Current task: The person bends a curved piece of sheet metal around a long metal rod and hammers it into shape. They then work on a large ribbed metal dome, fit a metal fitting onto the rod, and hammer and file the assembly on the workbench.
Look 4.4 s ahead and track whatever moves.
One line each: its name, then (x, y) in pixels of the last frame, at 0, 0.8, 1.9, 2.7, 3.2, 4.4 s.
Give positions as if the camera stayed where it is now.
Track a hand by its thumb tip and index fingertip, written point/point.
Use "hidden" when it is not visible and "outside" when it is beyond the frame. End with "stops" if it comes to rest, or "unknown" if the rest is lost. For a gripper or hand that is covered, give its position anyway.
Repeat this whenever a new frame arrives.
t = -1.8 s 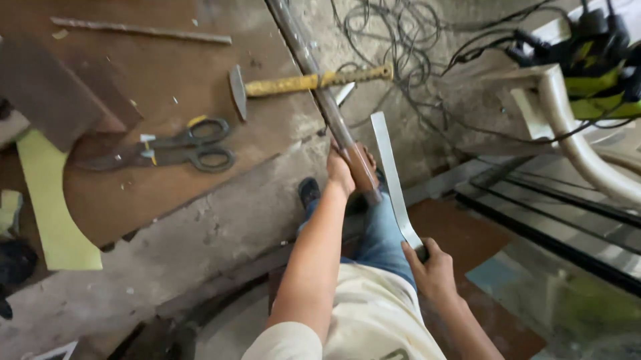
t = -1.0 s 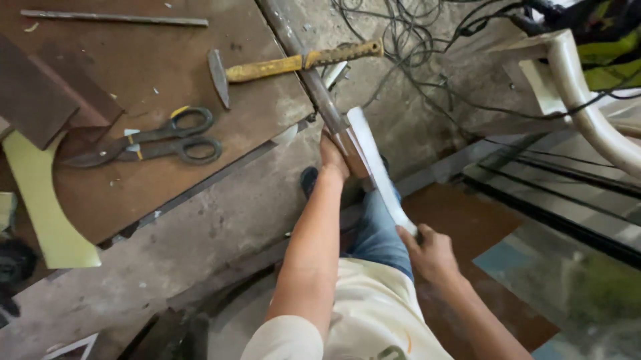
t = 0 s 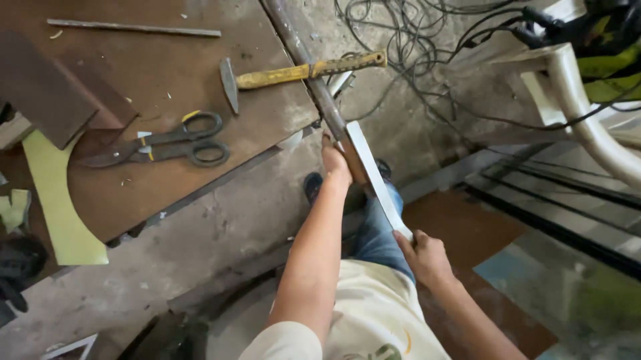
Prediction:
brown sheet metal tube: (354, 160) (356, 147) (349, 153) stops
bent flat metal bar with black grip: (378, 185) (393, 166) (376, 179) (373, 184) (385, 173) (378, 176)

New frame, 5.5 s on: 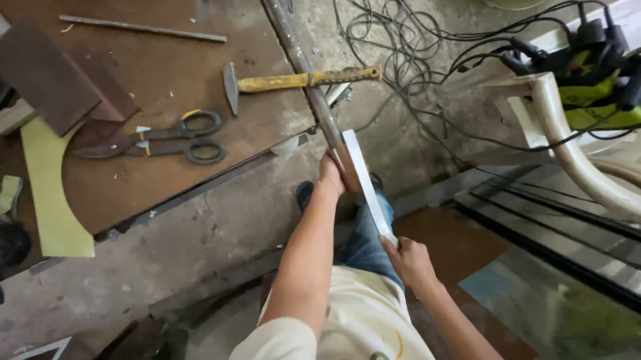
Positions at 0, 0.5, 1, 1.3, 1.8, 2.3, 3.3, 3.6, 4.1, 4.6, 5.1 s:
bent flat metal bar with black grip: (368, 192) (388, 187) (384, 187) (383, 178) (376, 185) (365, 193) (385, 186) (387, 198) (402, 191) (401, 196) (391, 193)
left hand: (335, 145)/(354, 148) (320, 148)/(345, 149) (326, 143)/(348, 145) (325, 147)/(345, 150) (324, 147)/(348, 149) (320, 144)/(346, 147) (318, 147)/(348, 147) (322, 147)/(354, 151) (324, 150)/(359, 160) (324, 152)/(360, 160) (322, 149)/(354, 155)
right hand: (382, 242)/(397, 257) (385, 240)/(401, 256) (385, 242)/(402, 257) (389, 240)/(403, 254) (383, 239)/(398, 251) (380, 242)/(396, 255) (390, 247)/(404, 259) (391, 248)/(405, 264) (400, 251)/(417, 268) (401, 253)/(416, 269) (388, 246)/(406, 262)

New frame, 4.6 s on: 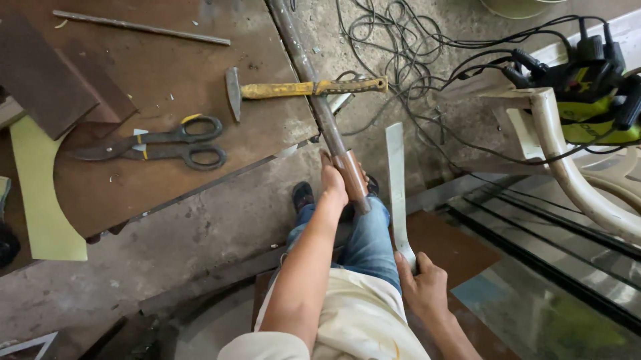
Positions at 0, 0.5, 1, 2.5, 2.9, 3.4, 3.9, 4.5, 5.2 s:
brown sheet metal tube: (352, 176) (349, 174) (389, 231) outside outside outside outside outside outside
bent flat metal bar with black grip: (398, 198) (388, 193) (270, 98) hidden hidden hidden hidden hidden hidden
left hand: (320, 151)/(357, 159) (318, 148)/(350, 155) (391, 207)/(386, 214) outside outside outside outside outside outside
right hand: (397, 254)/(412, 271) (384, 247)/(401, 262) (311, 142)/(325, 137) outside outside outside outside outside outside

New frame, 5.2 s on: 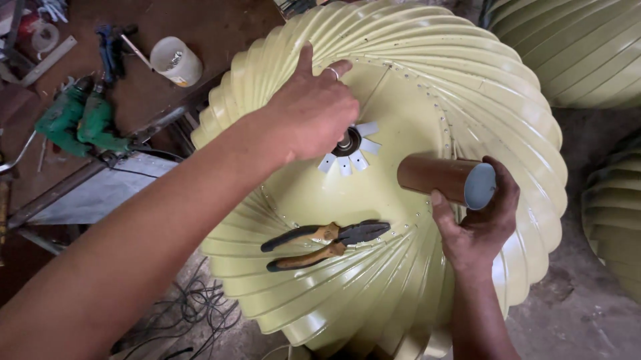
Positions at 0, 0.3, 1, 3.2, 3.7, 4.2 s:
brown sheet metal tube: (446, 179) (448, 179) (451, 190) (515, 205) (503, 252) (387, 281)
left hand: (330, 132)/(326, 124) (327, 133)/(321, 127) (339, 102)/(337, 130) unknown
right hand: (434, 196)/(491, 166) (438, 197)/(493, 166) (435, 210)/(489, 168) (508, 218)/(547, 185) (496, 240)/(538, 202) (380, 295)/(403, 221)

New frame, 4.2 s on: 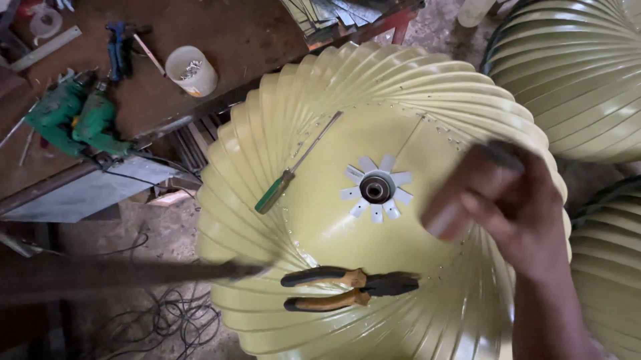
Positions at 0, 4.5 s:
brown sheet metal tube: (471, 190) (99, 282)
long steel shaft with end fitting: (90, 277) (112, 338)
left hand: (199, 92)/(194, 55) (80, 303)/(90, 300)
right hand: (467, 198)/(500, 144) outside

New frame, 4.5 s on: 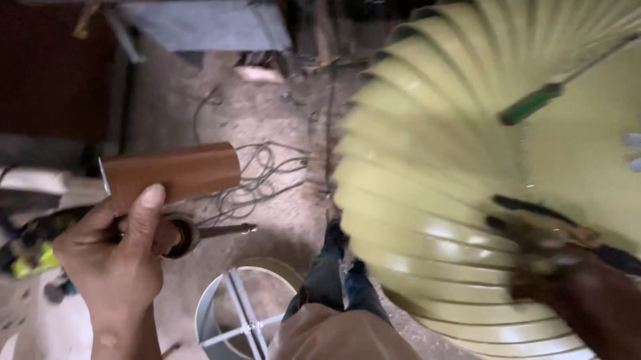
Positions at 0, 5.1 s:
right hand: (575, 328)/(545, 324) outside

